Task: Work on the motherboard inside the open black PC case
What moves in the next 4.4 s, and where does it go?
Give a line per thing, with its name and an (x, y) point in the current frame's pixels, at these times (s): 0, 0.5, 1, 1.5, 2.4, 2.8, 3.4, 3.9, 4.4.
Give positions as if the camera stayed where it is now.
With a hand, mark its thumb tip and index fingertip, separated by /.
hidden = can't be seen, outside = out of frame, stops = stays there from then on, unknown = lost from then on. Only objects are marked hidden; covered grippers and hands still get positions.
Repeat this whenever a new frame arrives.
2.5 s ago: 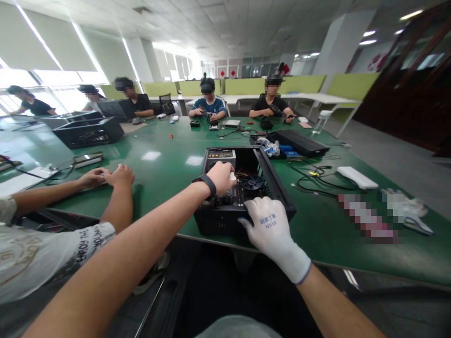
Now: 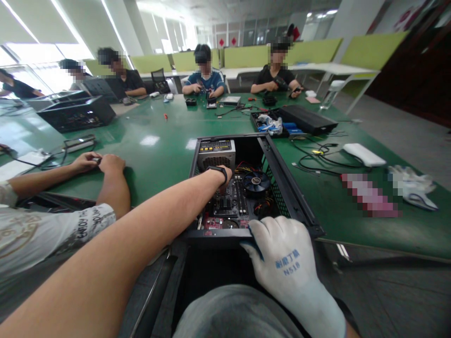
open black PC case: (247, 190) (246, 190) (246, 190) (246, 189) (243, 187) (233, 151) (226, 129) (235, 149) (244, 186)
left hand: (224, 197)/(225, 182) (222, 198)/(224, 182) (224, 197)/(224, 185) (225, 197)/(225, 185) (243, 160)/(239, 166) (218, 142)/(216, 153) (209, 162)/(208, 166) (217, 148)/(215, 137) (228, 185)/(229, 179)
right hand: (250, 241)/(253, 232) (249, 241)/(253, 232) (249, 241)/(252, 230) (249, 241)/(252, 232) (244, 230)/(254, 224) (230, 166)/(241, 159) (228, 136)/(232, 129) (234, 166)/(240, 157) (251, 228)/(255, 218)

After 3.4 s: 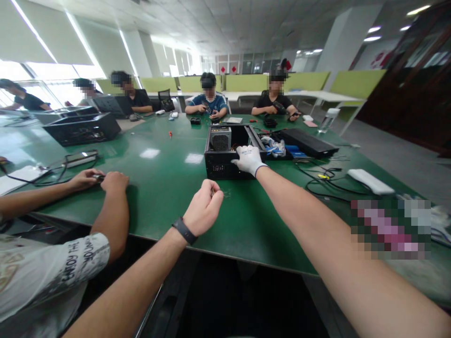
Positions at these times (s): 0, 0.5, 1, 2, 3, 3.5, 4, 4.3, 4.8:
open black PC case: (233, 152) (244, 175) (258, 220) (262, 222) (262, 222) (262, 223) (261, 222) (255, 213) (238, 169)
left hand: (220, 192)/(218, 195) (230, 178)/(227, 165) (238, 215)/(237, 207) (227, 221)/(230, 209) (228, 220)/(230, 208) (227, 222)/(230, 211) (242, 221)/(236, 210) (252, 192)/(241, 186) (229, 156)/(223, 163)
right hand: (235, 159)/(238, 152) (243, 193)/(250, 184) (268, 273)/(273, 260) (271, 285)/(275, 271) (272, 284)/(276, 270) (272, 284)/(275, 270) (272, 285)/(275, 271) (264, 258)/(270, 249) (238, 181)/(243, 171)

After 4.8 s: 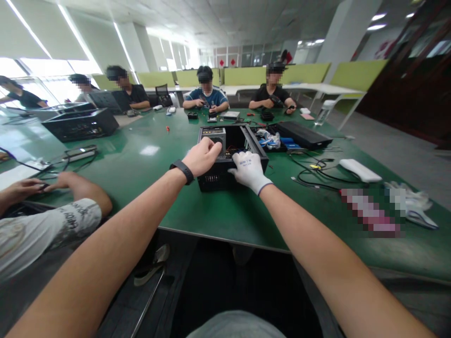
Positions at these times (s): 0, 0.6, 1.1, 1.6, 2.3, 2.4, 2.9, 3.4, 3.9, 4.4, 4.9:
open black PC case: (231, 159) (230, 154) (239, 188) (247, 203) stops
left hand: (220, 144)/(215, 151) (213, 151)/(210, 149) (230, 186)/(225, 181) (229, 210)/(228, 195) (222, 207)/(223, 193) stops
right hand: (230, 169)/(236, 160) (228, 165)/(234, 157) (242, 218)/(249, 209) (249, 254)/(255, 242) stops

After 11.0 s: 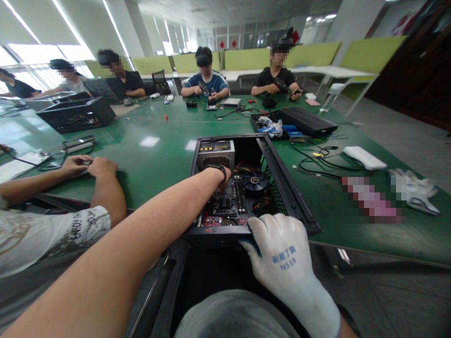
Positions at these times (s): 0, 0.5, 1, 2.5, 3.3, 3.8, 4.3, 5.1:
open black PC case: (245, 189) (246, 189) (246, 189) (246, 189) (246, 189) (245, 189) (245, 190) (228, 137)
right hand: (249, 239)/(252, 229) (249, 239)/(252, 227) (248, 238)/(252, 228) (248, 239)/(252, 228) (248, 240)/(252, 228) (248, 239)/(253, 228) (245, 238)/(253, 230) (228, 143)/(231, 135)

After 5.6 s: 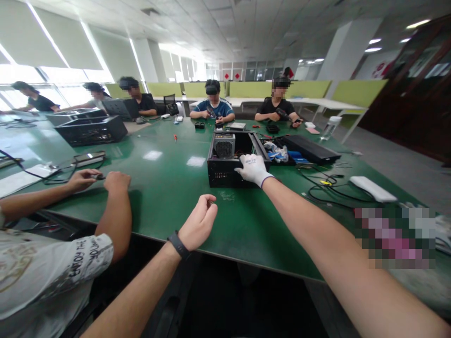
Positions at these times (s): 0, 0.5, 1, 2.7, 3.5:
open black PC case: (237, 160) (250, 185) (260, 219) stops
left hand: (215, 204)/(216, 200) (242, 184)/(239, 172) (248, 211)/(248, 202) (237, 227)/(237, 212) (236, 224)/(236, 212)
right hand: (239, 169)/(242, 161) (251, 209)/(259, 200) (273, 282)/(280, 269) unknown

